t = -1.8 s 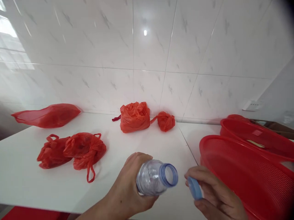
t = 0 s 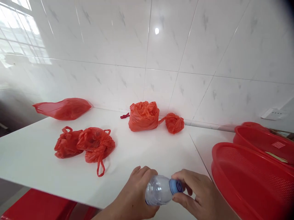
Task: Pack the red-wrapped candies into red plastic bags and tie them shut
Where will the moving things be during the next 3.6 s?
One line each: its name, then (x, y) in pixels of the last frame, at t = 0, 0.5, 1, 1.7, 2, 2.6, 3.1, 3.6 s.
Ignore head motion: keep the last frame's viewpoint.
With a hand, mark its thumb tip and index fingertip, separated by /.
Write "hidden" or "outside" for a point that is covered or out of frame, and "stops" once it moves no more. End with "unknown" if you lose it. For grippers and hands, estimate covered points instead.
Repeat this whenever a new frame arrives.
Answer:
clear plastic water bottle: (159, 190) (150, 176) (120, 127) (126, 107) stops
blue bottle cap: (177, 186) (163, 172) (120, 120) (126, 100) stops
left hand: (152, 201)/(158, 183) (145, 183)/(150, 170) (126, 132)/(117, 127) unknown
right hand: (173, 191)/(174, 188) (162, 173)/(163, 168) (159, 161)/(157, 160) (160, 161)/(157, 159) (162, 160)/(160, 162) (163, 157)/(161, 160) (164, 155)/(160, 155) (164, 152)/(161, 152)

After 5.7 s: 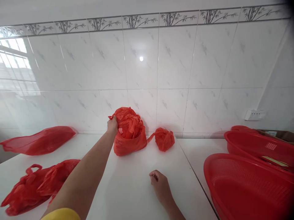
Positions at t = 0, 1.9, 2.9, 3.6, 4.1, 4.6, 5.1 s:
red plastic bag: (127, 121) hidden (146, 170) (149, 170) (150, 164) (139, 168) (151, 180)
small crumpled red plastic bag: hidden (170, 160) (191, 149) stops
right hand: (153, 178)/(150, 179) (167, 167)/(167, 167) (174, 159)/(175, 155) (159, 171)/(158, 170) (156, 170)/(159, 164) (167, 163)/(169, 166) (149, 172)/(150, 173)

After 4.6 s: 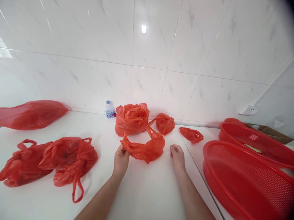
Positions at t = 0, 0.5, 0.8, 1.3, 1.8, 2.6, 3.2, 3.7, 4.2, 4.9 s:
red plastic bag: (145, 149) (157, 159) (149, 159) (155, 156) (149, 160) (150, 163) (150, 165) (150, 169) (152, 165) (151, 163)
left hand: (131, 149)/(131, 148) (152, 173)/(152, 167) (145, 156)/(143, 155) (138, 157)/(135, 144) (132, 151)/(131, 152) (159, 186)/(163, 186) (145, 174)/(148, 166) (142, 165)/(144, 152) (138, 156)/(138, 155) (135, 148)/(133, 144)
right hand: (171, 145)/(171, 148) (155, 153)/(154, 154) (150, 158)/(149, 159) (172, 145)/(172, 147) (166, 149)/(170, 140) unknown

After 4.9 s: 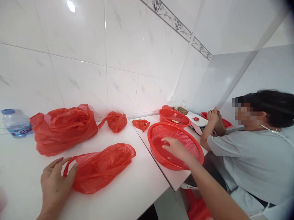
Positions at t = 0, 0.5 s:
right hand: (164, 146)/(161, 141) (164, 149)/(167, 150)

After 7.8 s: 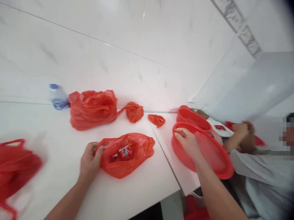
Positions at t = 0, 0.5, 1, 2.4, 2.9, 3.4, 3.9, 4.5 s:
red plastic bag: (125, 155) (121, 155) hidden (129, 152) (119, 155) (135, 159) (126, 158) (119, 158)
red plastic colander basket: (203, 150) (203, 150) (203, 150) (203, 150) (205, 150) (209, 154) (214, 159) (214, 159)
flat gold and red candy packet: hidden hidden (186, 135) (139, 156) hidden hidden hidden hidden

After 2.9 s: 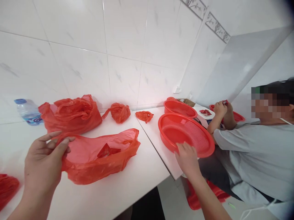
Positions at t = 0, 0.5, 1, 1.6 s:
red plastic bag: (100, 158) (109, 158) (102, 160) (88, 161)
left hand: (73, 140)/(63, 132) (87, 136)/(80, 125) (89, 128)/(90, 115) (47, 149)/(21, 125)
right hand: (178, 150)/(176, 143) (178, 154)/(176, 149) (134, 139)/(136, 139) (148, 133)/(146, 127)

